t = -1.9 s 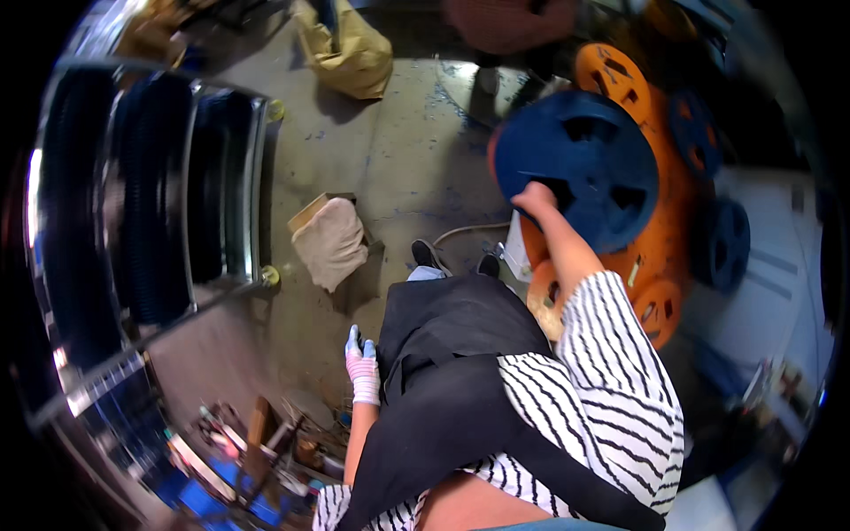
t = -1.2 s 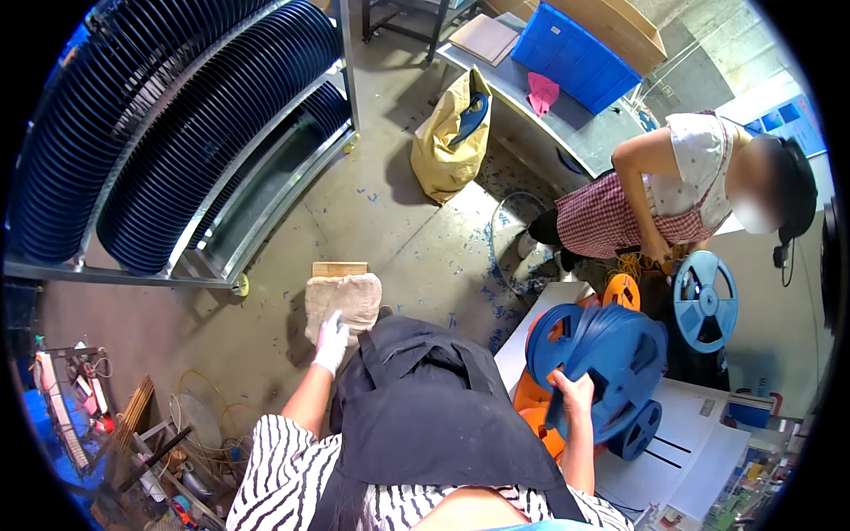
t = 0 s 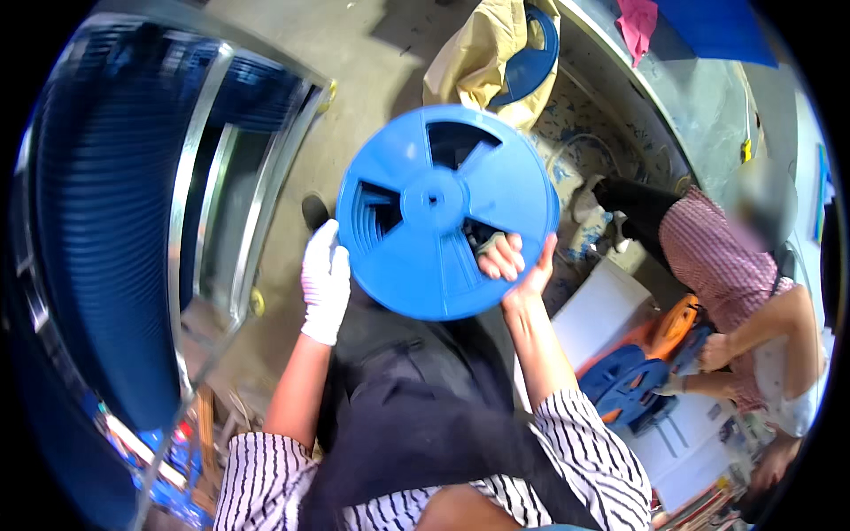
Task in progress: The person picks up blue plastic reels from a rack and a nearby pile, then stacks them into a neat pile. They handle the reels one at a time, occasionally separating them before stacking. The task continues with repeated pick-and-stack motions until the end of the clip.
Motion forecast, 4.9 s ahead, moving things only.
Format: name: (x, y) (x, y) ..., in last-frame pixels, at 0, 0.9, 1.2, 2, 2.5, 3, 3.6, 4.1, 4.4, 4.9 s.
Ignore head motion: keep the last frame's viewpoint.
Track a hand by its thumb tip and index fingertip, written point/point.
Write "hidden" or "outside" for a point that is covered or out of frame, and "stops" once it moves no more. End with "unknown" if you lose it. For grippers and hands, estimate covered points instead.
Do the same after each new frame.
stack of blue plastic reels: (445, 212) (438, 220) (434, 239) (445, 256) (452, 256) stops
small bunch of blue plastic reels: hidden hidden hidden hidden (346, 229) (344, 239) (318, 223) (363, 201) (422, 218) (347, 232)
left hand: (338, 247)/(331, 222) (346, 196)/(347, 176) (324, 215)/(320, 196) (422, 249)/(404, 204) (320, 247)/(363, 237) (325, 261)/(366, 252) (305, 236)/(341, 206) (361, 215)/(363, 190) (425, 244)/(409, 195) (332, 249)/(375, 225)
right hand: (560, 230)/(520, 244) (522, 245)/(491, 256) (516, 266)/(486, 272) (483, 274)/(452, 275) (492, 267)/(469, 274) (499, 275)/(473, 280) (507, 290)/(478, 290) (502, 290)/(471, 289) (459, 277)/(433, 277) (475, 255)/(460, 256)

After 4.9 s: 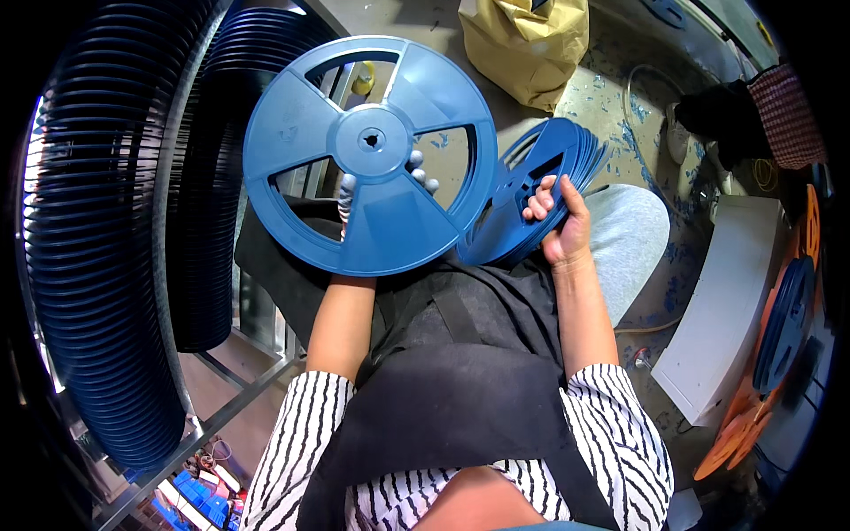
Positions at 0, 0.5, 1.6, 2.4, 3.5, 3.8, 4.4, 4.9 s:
stack of blue plastic reels: (538, 192) (537, 176) (496, 145) (500, 234) (552, 182) (568, 164) (573, 162) (536, 161)
small bunch of blue plastic reels: (371, 154) (344, 159) (509, 179) (488, 154) (357, 125) (308, 163) (450, 139) (479, 160)
left hand: (350, 175)/(412, 149) (322, 186)/(380, 150) (513, 216)/(545, 154) (467, 194)/(431, 118) (303, 143)/(329, 111) (253, 180)/(304, 134) (442, 165)/(434, 146) (483, 183)/(482, 207)
right hand: (566, 175)/(547, 183) (600, 188)/(580, 202) (605, 179)/(574, 191) (613, 184)/(581, 201) (607, 188)/(579, 205) (660, 226)/(622, 232) (653, 230)/(606, 232) (524, 217)/(494, 223)

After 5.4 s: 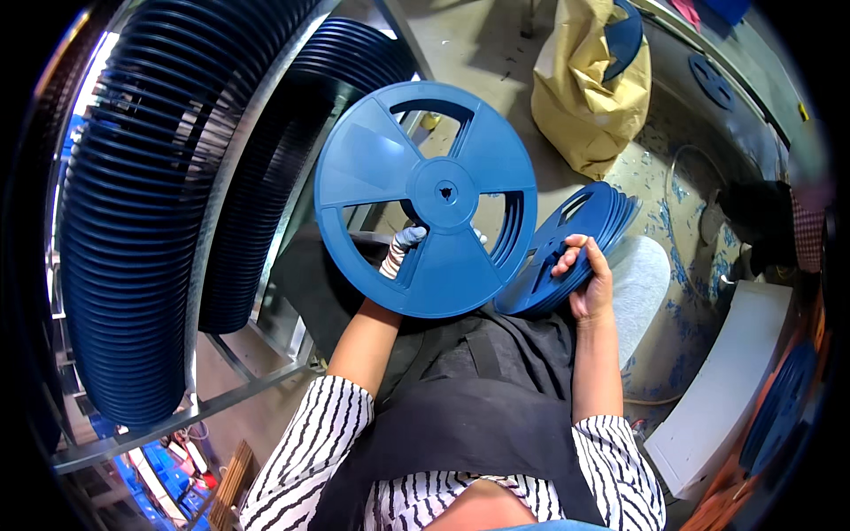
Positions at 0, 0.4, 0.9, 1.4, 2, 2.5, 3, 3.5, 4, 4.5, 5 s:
stack of blue plastic reels: (571, 250) (568, 250) (564, 246) (552, 223) (551, 218) (554, 196) (542, 199) (587, 218) (567, 228) (560, 204) (549, 192)
small bunch of blue plastic reels: (426, 199) (409, 200) (354, 157) (336, 125) (333, 112) (341, 101) hidden hidden hidden hidden hidden
small bunch of blue plastic reels: hidden hidden hidden hidden hidden hidden hidden (534, 202) (430, 191) (375, 189) (353, 185)
left hand: (427, 226)/(470, 222) (387, 225)/(443, 208) (382, 170)/(379, 158) (322, 129)/(336, 124) (323, 101)/(345, 94) (358, 166)/(375, 164) (398, 203)/(397, 178) (511, 226)/(491, 182) (410, 210)/(465, 206) (368, 203)/(419, 189) (380, 212)/(373, 190)
right hand: (593, 240)/(573, 241) (591, 236)/(572, 234) (580, 243)/(565, 244) (557, 235)/(546, 237) (559, 230)/(548, 232) (643, 237)/(608, 242) (658, 245)/(626, 249) (602, 230)/(564, 224) (584, 212)/(569, 219) (642, 225)/(607, 216) (655, 235)/(623, 224)

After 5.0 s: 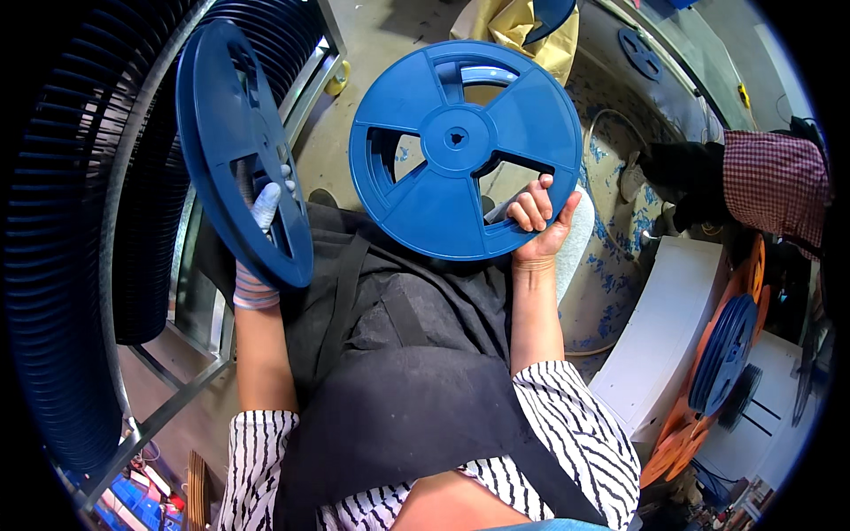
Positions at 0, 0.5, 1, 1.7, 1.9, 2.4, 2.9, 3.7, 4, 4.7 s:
stack of blue plastic reels: (465, 150) (488, 164) (474, 172) (490, 142) (478, 138) (461, 153) (362, 162) (479, 163) (480, 154) (465, 141)
small bunch of blue plastic reels: (244, 157) (427, 164) (352, 164) (276, 167) (255, 165) (365, 166) (267, 175) (301, 193) (306, 188) (255, 189)
left hand: (276, 185)/(268, 160) (444, 200)/(398, 159) (344, 195)/(391, 185) (275, 198)/(326, 167) (279, 190)/(299, 167) (362, 185)/(378, 175) (357, 210)/(387, 193) (297, 212)/(352, 188) (295, 209)/(350, 184) (256, 207)/(292, 187)
right hand: (583, 193)/(548, 181) (511, 195)/(468, 195) (481, 176)/(463, 179) (579, 194)/(536, 166) (585, 197)/(545, 172) (516, 196)/(463, 176) (311, 273)/(325, 230) (529, 133)/(498, 145) (544, 136)/(510, 142) (512, 118)/(483, 130)

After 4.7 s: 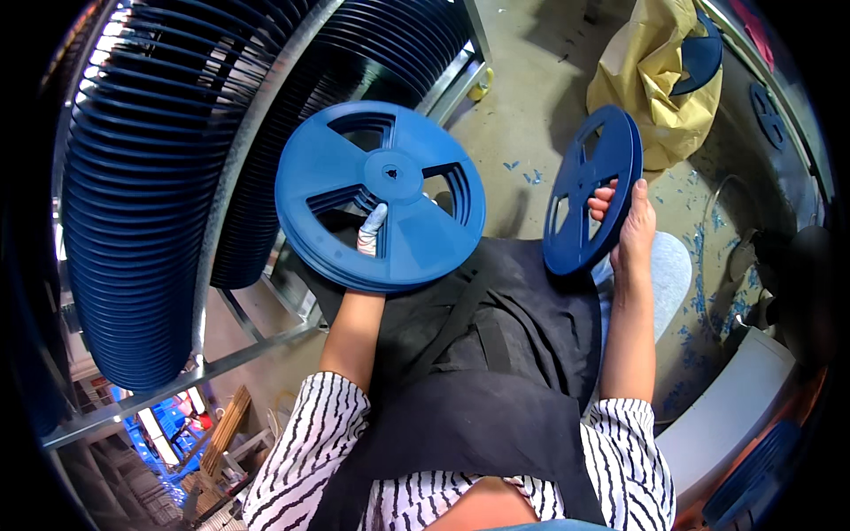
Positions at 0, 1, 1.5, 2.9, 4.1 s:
stack of blue plastic reels: (592, 190) (595, 204) (602, 184) (538, 197) (380, 190)
small bunch of blue plastic reels: (380, 195) (359, 80) (363, 81) (363, 81) hidden
left hand: (378, 204)/(418, 192) (358, 74)/(366, 67) (389, 127)/(382, 119) (529, 236)/(534, 206) (372, 185)/(410, 173)
right hand: (642, 178)/(612, 182) (640, 209)/(614, 217) (667, 208)/(633, 207) (610, 297)/(540, 244) (648, 219)/(623, 209)

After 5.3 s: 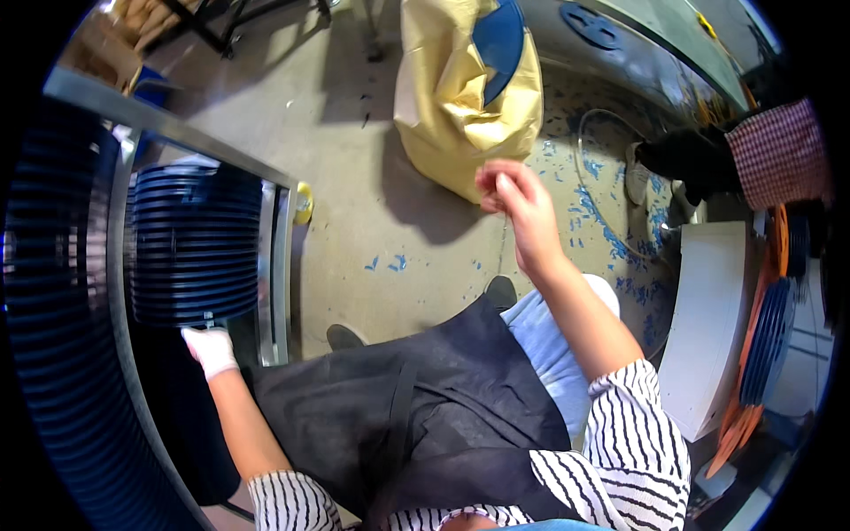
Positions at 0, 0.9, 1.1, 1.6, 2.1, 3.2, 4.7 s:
single blue plastic reel: (501, 48) (397, 45) (454, 30) hidden hidden hidden hidden
yellow sack: (465, 100) (435, 70) (464, 72) (481, 74) (460, 112) stops
stack of blue plastic reels: (768, 340) (768, 340) (768, 340) (768, 340) (768, 340) (768, 342) (474, 392)
left hand: (184, 314)/(191, 301) (372, 65)/(364, 71) (399, 87)/(382, 89) (414, 131)/(401, 133) (299, 238)/(284, 218) (293, 312)/(293, 299) (323, 415)/(312, 393)
right hand: (496, 179)/(484, 172) (408, 80)/(416, 82) (466, 64)/(466, 62) (460, 128)/(472, 133) (688, 221)/(711, 200) (742, 324)/(750, 312) (604, 391)/(593, 398)

